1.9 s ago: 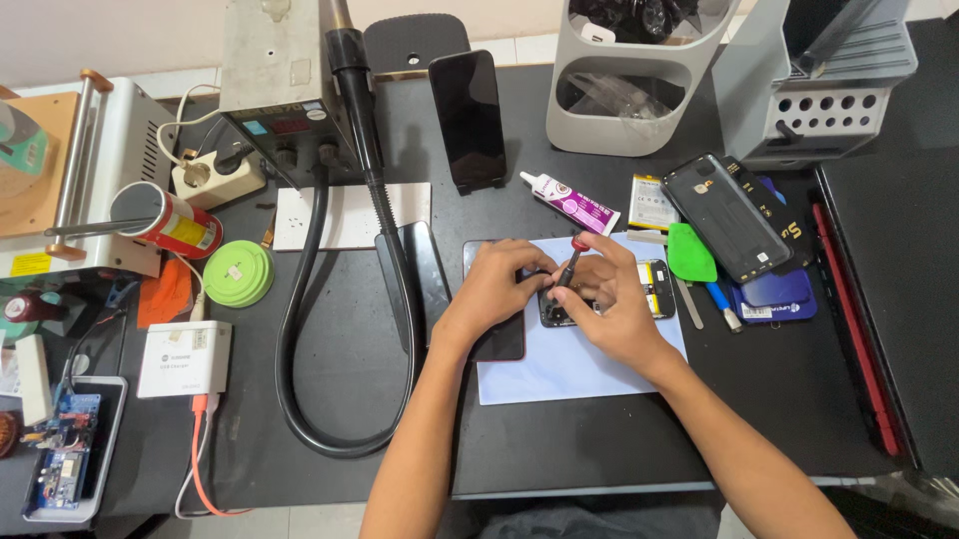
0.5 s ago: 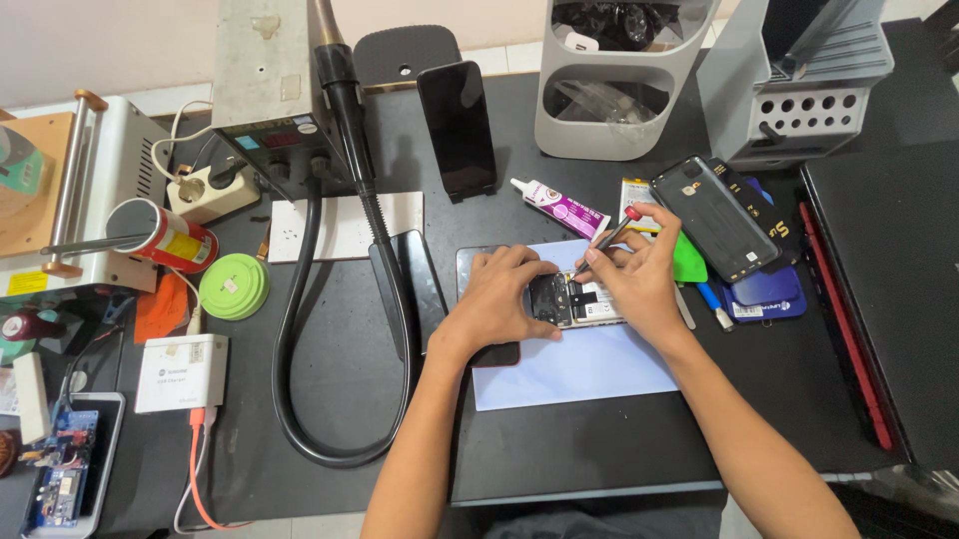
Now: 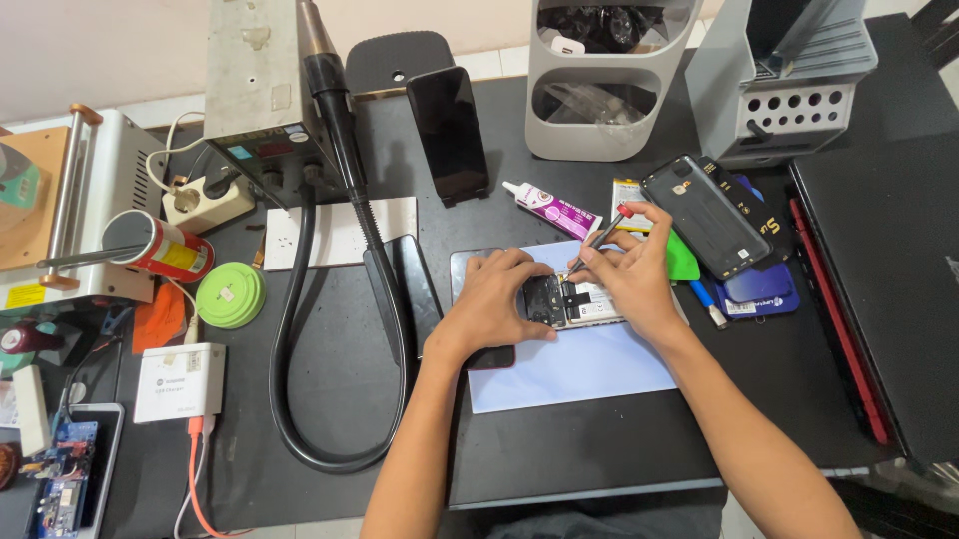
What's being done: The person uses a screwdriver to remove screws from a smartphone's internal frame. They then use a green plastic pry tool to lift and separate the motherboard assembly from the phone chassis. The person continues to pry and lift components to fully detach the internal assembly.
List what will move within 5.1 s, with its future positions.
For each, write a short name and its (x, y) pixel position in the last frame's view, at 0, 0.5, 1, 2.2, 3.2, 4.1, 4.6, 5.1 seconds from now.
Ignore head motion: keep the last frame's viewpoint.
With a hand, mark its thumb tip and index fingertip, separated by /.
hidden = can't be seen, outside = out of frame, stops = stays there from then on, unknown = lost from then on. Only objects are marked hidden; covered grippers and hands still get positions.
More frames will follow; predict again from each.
red-capped precision screwdriver: (599, 240) (599, 241) (599, 240) (574, 258) (572, 254) (584, 250) (573, 264) (557, 277)
right hand: (581, 243)/(623, 194) (577, 243)/(621, 195) (579, 246)/(621, 195) (550, 271)/(595, 224) (556, 269)/(597, 220) (564, 266)/(608, 214) (556, 283)/(588, 226) (550, 296)/(568, 247)

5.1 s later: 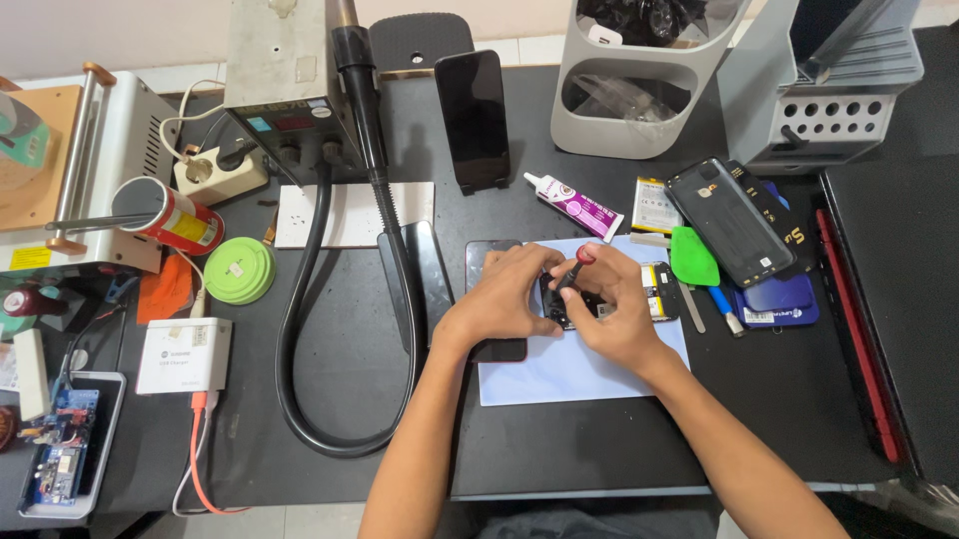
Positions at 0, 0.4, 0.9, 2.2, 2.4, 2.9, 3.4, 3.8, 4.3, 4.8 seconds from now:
red-capped precision screwdriver: (571, 274) (566, 282) (569, 271) (610, 241) (601, 249) (589, 265) (586, 280) (587, 281) (593, 274) (590, 274)
left hand: (556, 338)/(561, 269) (555, 337)/(558, 272) (554, 335)/(561, 270) (557, 327)/(553, 288) (559, 327)/(550, 290) (555, 324)/(549, 291) (556, 324)/(550, 292) (555, 323)/(551, 289) (567, 340)/(566, 272) (567, 339)/(565, 270)
right hand: (562, 292)/(585, 243) (550, 297)/(574, 254) (551, 295)/(577, 235) (587, 265)/(628, 193) (581, 274)/(617, 201) (577, 290)/(600, 232) (575, 304)/(600, 262) (575, 301)/(604, 264) (574, 294)/(605, 247) (573, 295)/(599, 243)

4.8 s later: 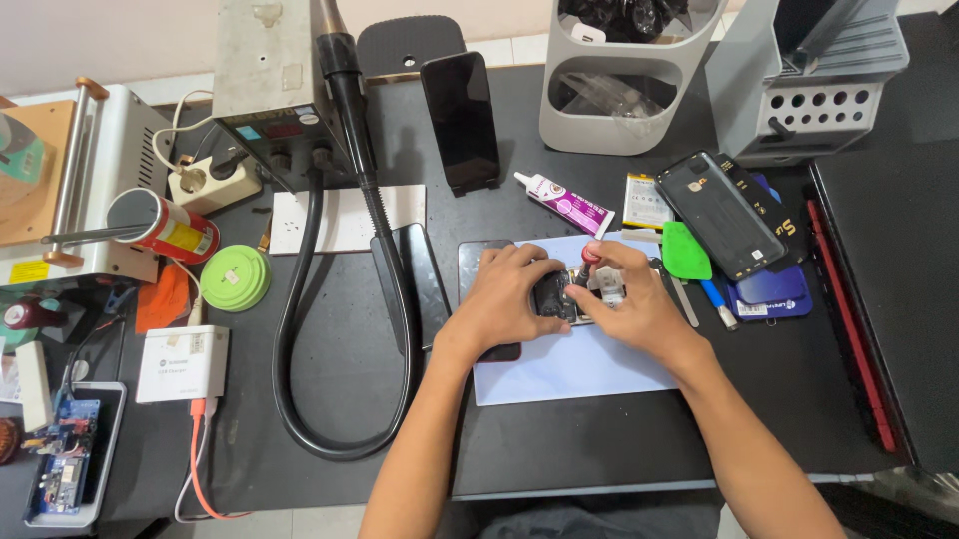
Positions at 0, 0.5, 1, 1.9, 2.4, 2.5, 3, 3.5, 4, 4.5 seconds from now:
red-capped precision screwdriver: (584, 271) (585, 263) (584, 261) (610, 238) (612, 236) (617, 233) (620, 231) (615, 232) stops
left hand: (564, 336)/(560, 268) (564, 332)/(566, 274) (558, 303)/(562, 271) (569, 341)/(558, 267) (566, 341)/(559, 269) (564, 341)/(559, 268) (564, 331)/(562, 272) (566, 326)/(563, 267) (568, 342)/(557, 260) (566, 339)/(552, 268)
right hand: (568, 293)/(592, 241) (570, 285)/(593, 229) (574, 285)/(589, 227) (589, 258)/(632, 198) (588, 246)/(637, 191) (593, 241)/(642, 190) (596, 239)/(646, 192) (591, 239)/(640, 189) stops

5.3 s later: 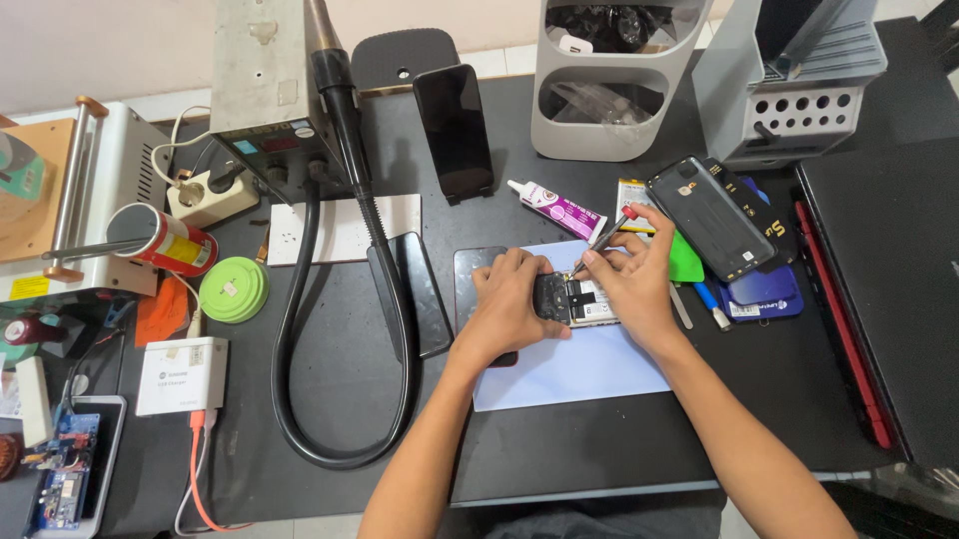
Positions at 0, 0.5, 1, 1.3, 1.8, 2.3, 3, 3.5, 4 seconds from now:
red-capped precision screwdriver: (605, 238) (600, 243) (578, 256) (563, 263) (560, 264) (563, 264) (598, 238) (613, 232) (607, 233)
right hand: (583, 248)/(629, 194) (581, 257)/(626, 204) (561, 272)/(601, 222) (553, 275)/(575, 229) (547, 278)/(566, 229) (551, 277)/(573, 225) (572, 255)/(625, 194) (588, 248)/(642, 189) (583, 249)/(633, 188)

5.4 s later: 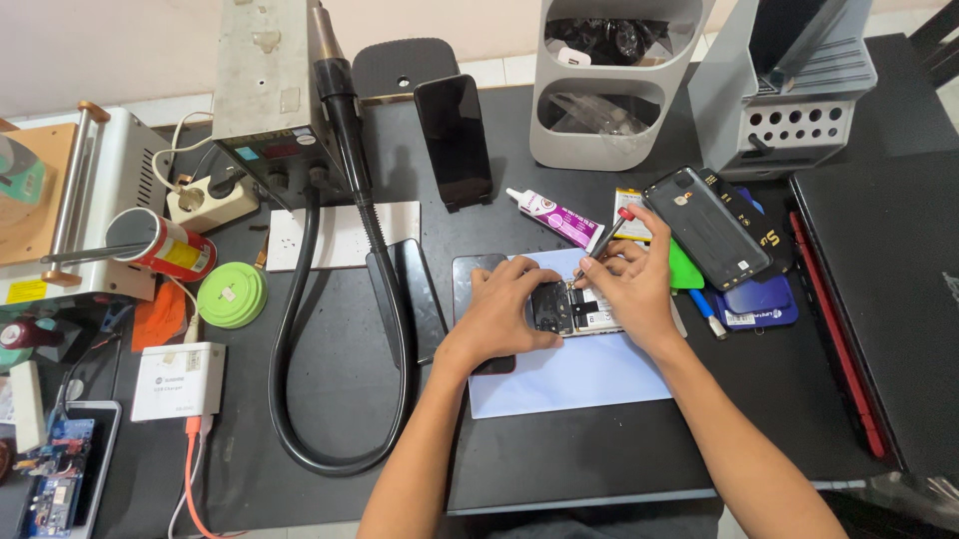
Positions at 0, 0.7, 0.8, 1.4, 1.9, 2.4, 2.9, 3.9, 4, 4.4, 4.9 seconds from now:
red-capped precision screwdriver: (604, 241) (608, 239) (606, 240) (560, 289) (557, 296) (550, 304) (559, 302) (551, 300) (551, 298) (565, 283) (612, 256)
left hand: (556, 348)/(556, 281) (554, 313)/(556, 282) (546, 294)/(551, 279) (550, 286)/(552, 276) (549, 288)/(550, 275) (543, 285)/(542, 272) stops
right hand: (584, 259)/(627, 202) (585, 254)/(632, 198) (585, 255)/(632, 200) (550, 317)/(573, 262) (546, 318)/(563, 271) (543, 328)/(554, 289) (550, 324)/(556, 281) (543, 331)/(558, 281) (544, 324)/(559, 274) (552, 311)/(579, 256) (602, 274)/(624, 220)

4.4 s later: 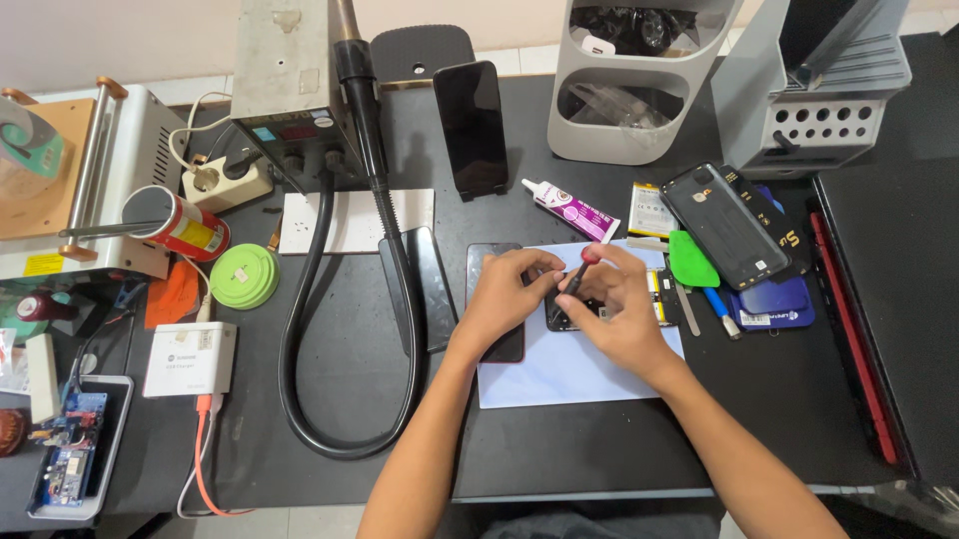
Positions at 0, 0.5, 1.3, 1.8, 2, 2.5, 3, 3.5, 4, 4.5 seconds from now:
red-capped precision screwdriver: (577, 277) (625, 252) (608, 271) (741, 218) (794, 218) (770, 223) (767, 245) (806, 230) (785, 239) (791, 259)
small black motherboard cover plate: (559, 311) (559, 311) (566, 293) (692, 202) (735, 215) (726, 239) (736, 249) (766, 233) (749, 235) (757, 237)
black phone back cover: (727, 221) (727, 221) (727, 221) (727, 221) (727, 221) (711, 229) (717, 231) (756, 215) (738, 222) (756, 247)
left hand: (556, 277)/(558, 265) (558, 273)/(561, 265) (553, 260)/(555, 250) (558, 273)/(555, 253) (561, 278)/(555, 260) (565, 290)/(559, 272) (566, 290)/(557, 272) (564, 289)/(557, 272) (566, 286)/(558, 270) (573, 306)/(564, 268)
right hand: (562, 305)/(592, 250) (613, 269)/(638, 215) (579, 280)/(581, 276) (706, 212)/(709, 215) (755, 204)/(758, 208) (725, 226)/(746, 218) (713, 279)/(762, 227) (738, 257)/(804, 223) (729, 271)/(784, 239) (730, 279)/(792, 258)

